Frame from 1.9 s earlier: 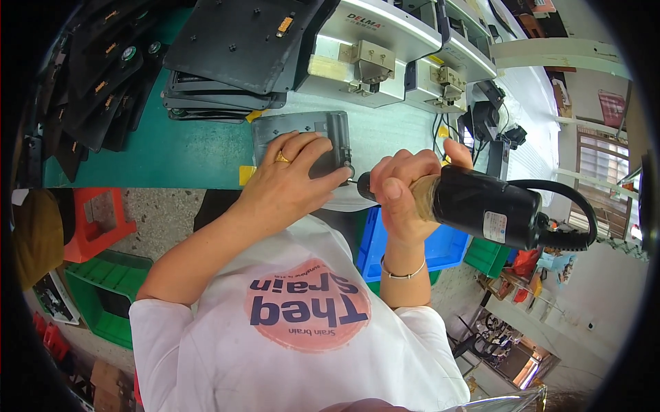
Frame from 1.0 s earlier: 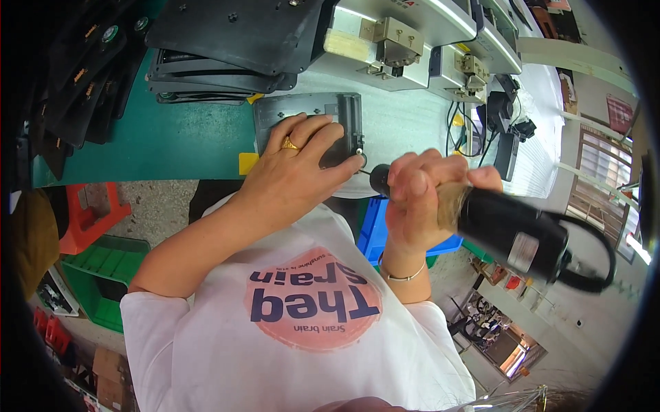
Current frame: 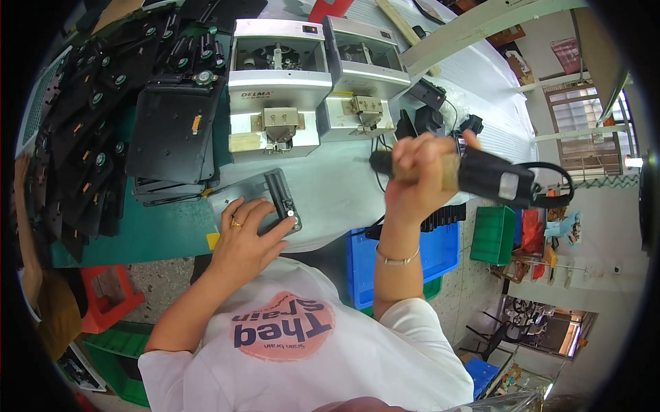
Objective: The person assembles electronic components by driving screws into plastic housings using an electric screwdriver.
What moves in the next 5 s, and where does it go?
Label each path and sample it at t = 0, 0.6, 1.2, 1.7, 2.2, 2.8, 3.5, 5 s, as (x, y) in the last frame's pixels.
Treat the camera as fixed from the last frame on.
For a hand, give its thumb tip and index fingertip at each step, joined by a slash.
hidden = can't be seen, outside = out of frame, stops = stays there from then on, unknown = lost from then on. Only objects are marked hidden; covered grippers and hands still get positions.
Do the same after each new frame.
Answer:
black electric screwdriver with taped grip: (469, 173) (467, 128) (454, 97) (364, 211) (358, 213) (339, 232) (332, 194) (463, 113)
left hand: (282, 247)/(291, 225) (280, 247)/(290, 223) (268, 252)/(270, 228) (258, 253)/(262, 238) (261, 250)/(264, 237) (261, 249)/(265, 237) (265, 240)/(264, 235) (267, 245)/(264, 237)
right hand: (429, 148)/(471, 131) (424, 99)/(459, 91) (409, 86)/(436, 69) (300, 221)/(327, 177) (288, 222)/(317, 181) (267, 231)/(293, 191) (261, 217)/(291, 156) (415, 98)/(449, 75)

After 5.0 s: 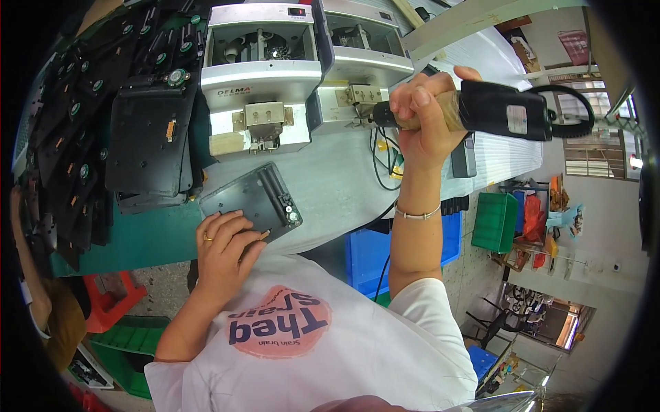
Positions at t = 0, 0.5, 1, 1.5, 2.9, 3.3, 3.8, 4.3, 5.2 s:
black electric screwdriver with taped grip: (474, 109) (451, 75) (488, 163) (477, 127) (368, 225) (331, 235) (326, 234) (312, 237) (320, 244)
left hand: (260, 246)/(256, 238) (259, 251)/(254, 237) (260, 250)/(253, 232) (260, 251)/(252, 230) (266, 244)/(255, 212) (267, 246)/(255, 211) (266, 244)/(254, 213) (268, 245)/(257, 213) (265, 241)/(254, 223)
right hand: (420, 90)/(460, 64) (397, 71)/(423, 41) (444, 118)/(496, 109) (435, 93)/(475, 84) (312, 222)/(347, 164) (265, 239)/(293, 195) (262, 238)/(289, 191) (245, 243)/(273, 180) (251, 234)/(293, 173)

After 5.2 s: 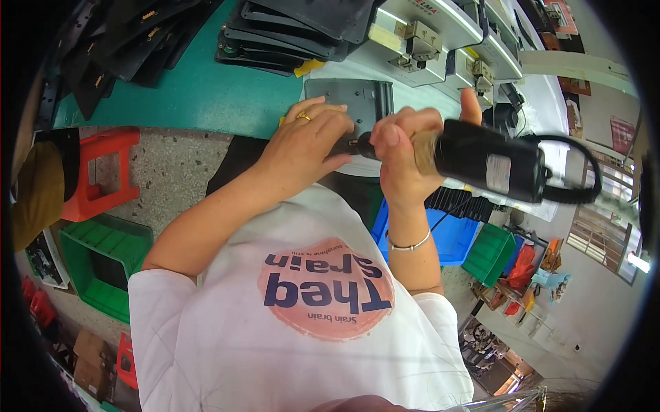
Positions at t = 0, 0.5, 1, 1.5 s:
black electric screwdriver with taped grip: (461, 157) (440, 163) (487, 159) (486, 158)
left hand: (342, 157)/(348, 131) (341, 156)/(349, 129) (339, 161)/(353, 147) (340, 163)/(353, 148)
right hand: (383, 125)/(465, 89) (361, 130)/(409, 115) (443, 130)/(486, 111) (431, 129)/(473, 109)

